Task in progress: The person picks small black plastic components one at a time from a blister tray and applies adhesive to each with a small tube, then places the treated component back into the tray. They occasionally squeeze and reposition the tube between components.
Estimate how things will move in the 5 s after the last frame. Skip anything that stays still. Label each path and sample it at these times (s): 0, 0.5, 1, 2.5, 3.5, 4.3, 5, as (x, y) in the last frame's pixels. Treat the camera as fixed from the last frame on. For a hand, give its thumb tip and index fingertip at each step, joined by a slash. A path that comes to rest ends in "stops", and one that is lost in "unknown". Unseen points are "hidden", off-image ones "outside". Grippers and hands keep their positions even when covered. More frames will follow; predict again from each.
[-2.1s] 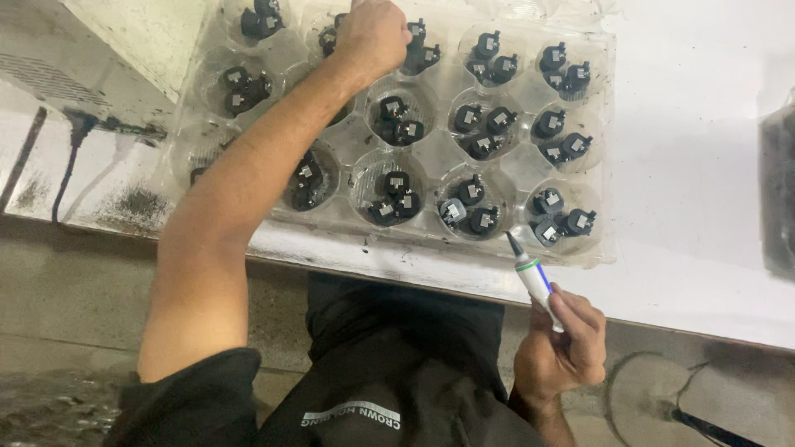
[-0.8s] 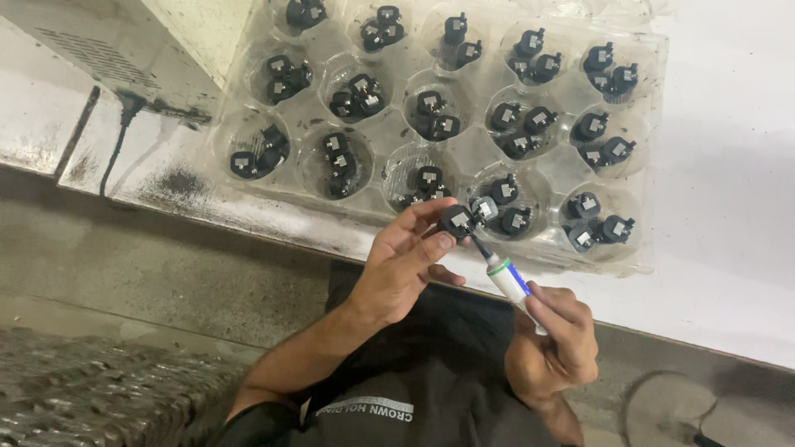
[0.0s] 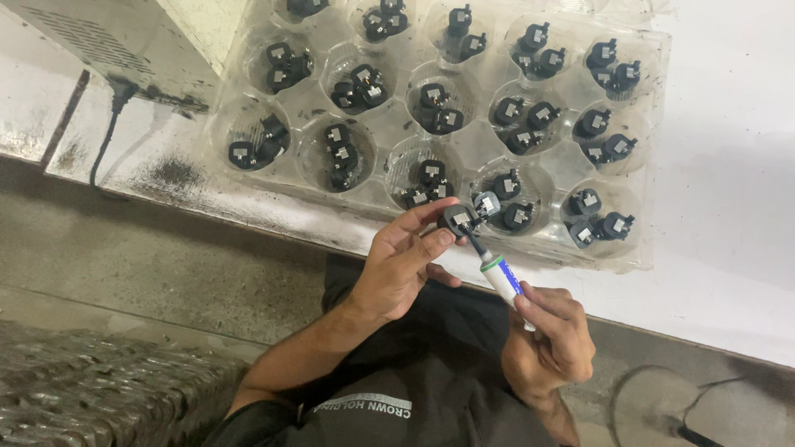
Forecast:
white adhesive tube: (502, 278) (517, 281) (506, 274) (544, 275) (525, 233) (543, 275) (560, 307)
small black plastic component: (457, 220) (462, 236) (461, 238) hidden (435, 39) stops
left hand: (444, 238)/(454, 203) (447, 239)/(451, 235) (446, 241)/(449, 237) (451, 54)/(428, 34) (215, 144)/(175, 106) (115, 119)/(113, 116) (458, 234)/(471, 222)
right hand: (515, 300)/(524, 297) (525, 304)/(536, 302) (515, 297)/(525, 294) (548, 299)/(564, 295) (538, 254)/(547, 254) (553, 301)/(566, 294) (576, 332)/(589, 329)

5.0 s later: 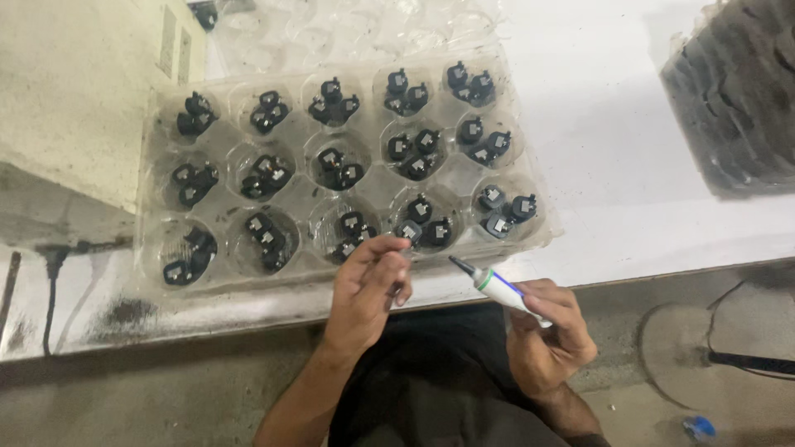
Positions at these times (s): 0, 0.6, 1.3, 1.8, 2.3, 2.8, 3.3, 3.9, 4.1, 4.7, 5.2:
white adhesive tube: (499, 289) (483, 282) (471, 272) (461, 277) (452, 277) (439, 273) (434, 276) (454, 270) (464, 268) (458, 267) (453, 265)
clear nozzle cap: (405, 252) (433, 256) (427, 258) (431, 268) (423, 276) (400, 247) (397, 250) (450, 260) (480, 257) (468, 253) (457, 224)
left hand: (391, 262)/(400, 247) (437, 263)/(444, 255) (468, 284)/(471, 258) (477, 290)/(461, 256) (468, 284)/(453, 253) (456, 287)/(457, 274) (454, 290)/(454, 277) (451, 294)/(449, 273) (442, 286)/(445, 271) (441, 290)/(441, 278) (449, 294)/(436, 296)
right hand: (522, 305)/(527, 298) (502, 298)/(509, 288) (490, 284)/(491, 266) (487, 286)/(472, 273) (463, 284)/(454, 282) (464, 293)/(459, 289) (450, 294)/(449, 291) (458, 280)/(458, 267) (458, 285)/(452, 273) (458, 284)/(455, 274) (461, 291)/(461, 282)

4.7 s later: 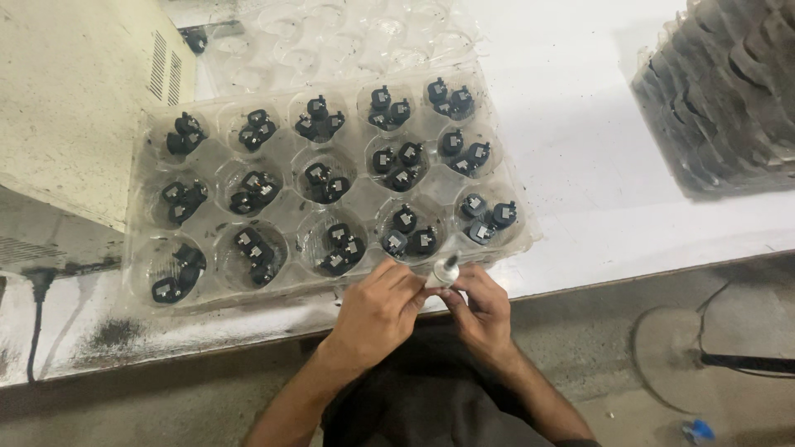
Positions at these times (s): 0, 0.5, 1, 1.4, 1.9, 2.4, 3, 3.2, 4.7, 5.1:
white adhesive tube: (443, 273) (438, 271) (438, 253) (447, 262) (427, 253) (437, 253) (424, 273) (427, 278) (397, 264) (405, 265)
clear nozzle cap: (452, 260) (439, 231) (434, 203) (451, 221) (429, 201) (443, 208) (409, 250) (425, 256) (373, 227) (386, 248)
left hand: (426, 296)/(426, 284) (434, 298)/(421, 301) (437, 280)/(425, 288) (443, 295)/(433, 289) (429, 283)/(434, 284) (434, 283)/(432, 282) (427, 301)/(417, 293) (422, 304)/(417, 293) (405, 281)/(400, 267) (411, 288)/(401, 262)
right hand: (444, 290)/(441, 281) (447, 297)/(446, 287) (450, 281)/(445, 276) (455, 281)/(455, 280) (446, 295)/(441, 275) (449, 283)/(446, 269) (444, 288)/(445, 280) (439, 294)/(440, 285) (424, 296)/(418, 286) (430, 281)/(421, 257)

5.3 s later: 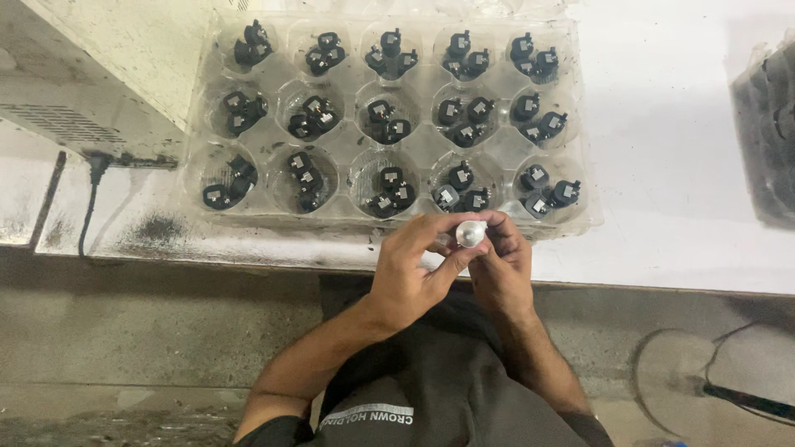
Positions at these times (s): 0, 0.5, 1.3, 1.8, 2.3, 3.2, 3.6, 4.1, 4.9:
white adhesive tube: (471, 233) (446, 214) (449, 229) (459, 231) (460, 238) (456, 224) (496, 211) (547, 211) (569, 221)
small black plastic component: (380, 112) (380, 112) (380, 112) (380, 112) (380, 112) (380, 112) (380, 112) (380, 112) (432, 182)
clear nozzle cap: (468, 233) (415, 179) (441, 193) (423, 205) (430, 224) (290, 200) hidden hidden (164, 185)
left hand: (480, 250)/(473, 215) (439, 219)/(439, 185) (455, 237)/(450, 209) (453, 243)/(448, 210) (457, 257)/(454, 221) (303, 211)/(308, 196) (158, 206)/(145, 210) (291, 144)/(302, 134) (389, 105)/(382, 95)
right hand: (480, 236)/(475, 218) (469, 242)/(483, 215) (473, 269)/(458, 254) (481, 252)/(468, 230) (476, 254)/(482, 242) (461, 240)/(462, 213) (499, 231)/(504, 204) (548, 229)/(559, 203) (569, 242)/(580, 217)

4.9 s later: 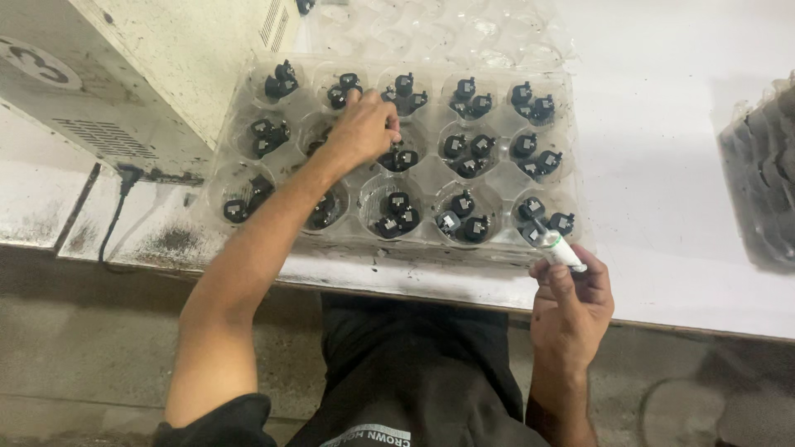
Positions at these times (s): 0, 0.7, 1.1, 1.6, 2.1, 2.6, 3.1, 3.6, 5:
white adhesive tube: (562, 251) (523, 264) (491, 286) (480, 282) (484, 285) (495, 292) (496, 297) (508, 293) (486, 286)
small black plastic component: (434, 207) (476, 269) (440, 234) (434, 233) (436, 234) (443, 254) (439, 263) (426, 262) (447, 255)
left hand: (399, 139)/(392, 131) (462, 286)/(469, 256) (431, 253)/(435, 217) (426, 254)/(428, 218) (427, 255)/(429, 221) (429, 261)/(433, 249) (419, 263)/(432, 257) (406, 261)/(421, 260) (436, 267)/(439, 250)
right hand: (561, 270)/(572, 248) (520, 282)/(543, 273) (491, 296)/(508, 292) (483, 293)/(500, 285) (486, 296)/(502, 292) (499, 302)/(515, 299) (493, 316)/(523, 306) (502, 313)/(533, 310) (489, 297)/(500, 294)

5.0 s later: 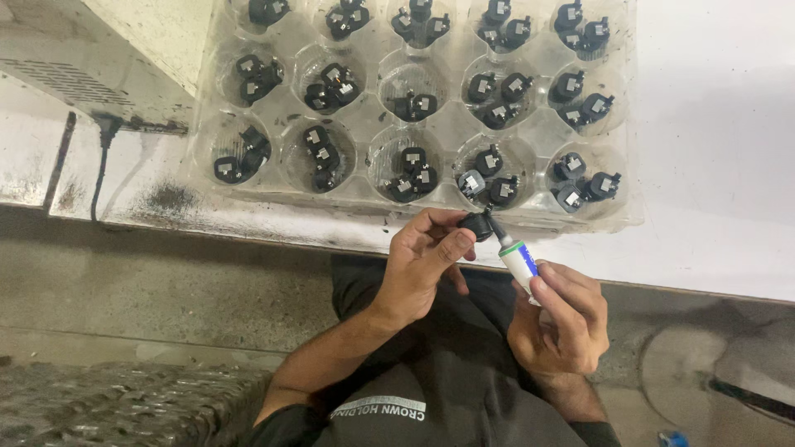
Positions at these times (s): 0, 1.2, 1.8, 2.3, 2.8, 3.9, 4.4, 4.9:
white adhesive tube: (520, 266) (579, 244) (603, 229) (514, 264) (498, 259) (511, 264) (505, 267) (530, 248)
small black plastic component: (475, 226) (415, 70) stops
small black plastic component: (401, 107) hidden (394, 85) (442, 198) (444, 203) (458, 228) (453, 226) (396, 78)
left hand: (461, 240)/(465, 218) (411, 93)/(406, 87) (412, 96)/(396, 69) (431, 220)/(439, 174) (436, 230)/(437, 182) (446, 237)/(446, 222) (433, 226)/(439, 229) (397, 93)/(386, 74)
right hand: (522, 275)/(538, 277) (585, 260)/(603, 250) (611, 244)/(629, 225) (510, 271)/(534, 277) (499, 267)/(520, 270) (512, 272)/(530, 281) (503, 274)/(518, 278) (535, 262)/(551, 256)

